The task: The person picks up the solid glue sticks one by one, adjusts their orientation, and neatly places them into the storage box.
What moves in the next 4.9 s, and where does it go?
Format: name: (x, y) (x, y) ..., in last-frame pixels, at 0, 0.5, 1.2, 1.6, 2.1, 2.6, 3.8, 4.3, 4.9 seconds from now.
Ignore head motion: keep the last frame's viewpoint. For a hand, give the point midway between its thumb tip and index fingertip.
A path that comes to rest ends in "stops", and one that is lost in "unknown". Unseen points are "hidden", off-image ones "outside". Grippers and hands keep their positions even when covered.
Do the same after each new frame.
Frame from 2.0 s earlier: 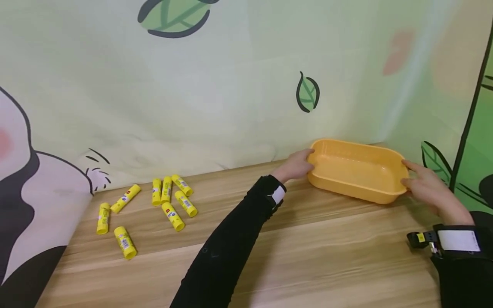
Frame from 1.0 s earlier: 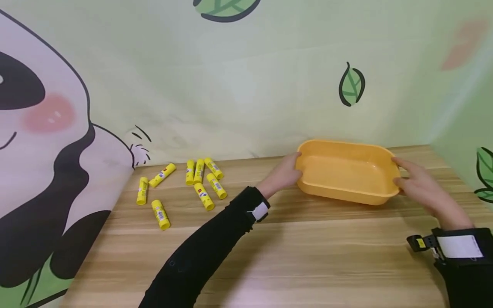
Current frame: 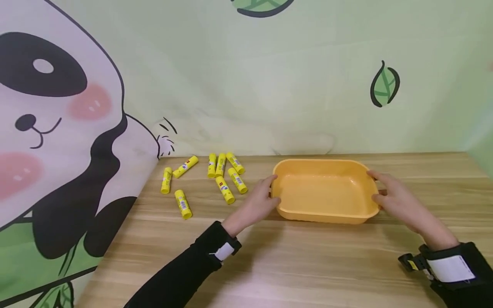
orange plastic storage box: (326, 191) (312, 194) (307, 199) stops
left hand: (273, 182) (262, 188) (258, 193) (258, 193) (259, 194) (259, 194) (257, 194) (249, 186) (222, 175)
right hand: (356, 181) (344, 184) (339, 187) stops

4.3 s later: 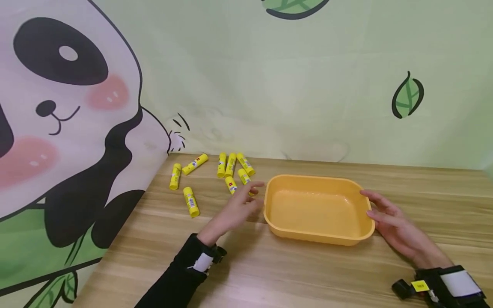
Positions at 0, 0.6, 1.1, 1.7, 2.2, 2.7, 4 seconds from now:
left hand: (259, 188) (232, 175) (205, 171) (197, 184) (197, 187) (199, 193) (205, 186)

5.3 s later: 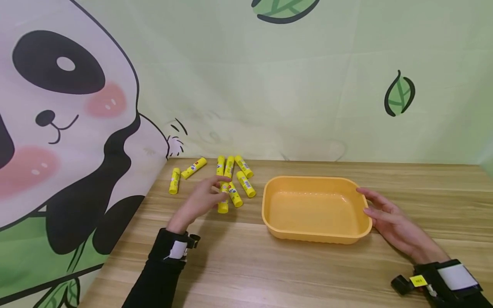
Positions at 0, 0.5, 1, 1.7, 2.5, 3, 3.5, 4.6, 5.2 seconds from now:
yellow glue stick: (223, 198) (234, 198) (243, 199) (255, 200) (263, 198) (271, 198) (275, 196) (280, 202) (279, 205)
left hand: (230, 185) (239, 185) (248, 185) (258, 187) (268, 186) (275, 188) (279, 186) (284, 193) (281, 198)

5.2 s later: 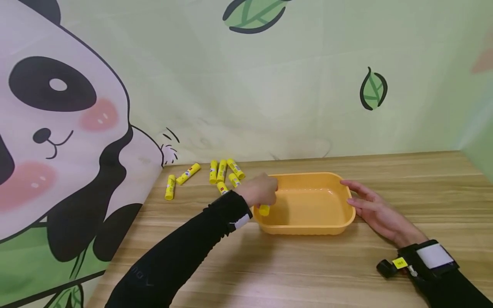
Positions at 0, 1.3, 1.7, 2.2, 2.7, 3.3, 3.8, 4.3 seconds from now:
left hand: (269, 196) (267, 201) (266, 201) (266, 202) (266, 201) (272, 196) (278, 191) (273, 180)

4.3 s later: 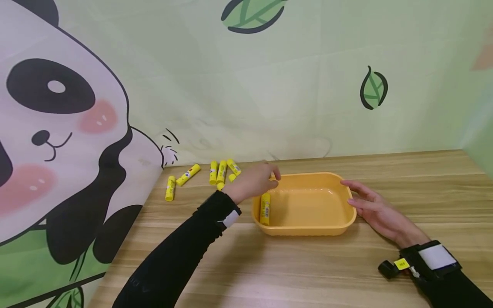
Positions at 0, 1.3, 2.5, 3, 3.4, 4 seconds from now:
left hand: (273, 181) (253, 172) (233, 167) (230, 173) (228, 178) (229, 181)

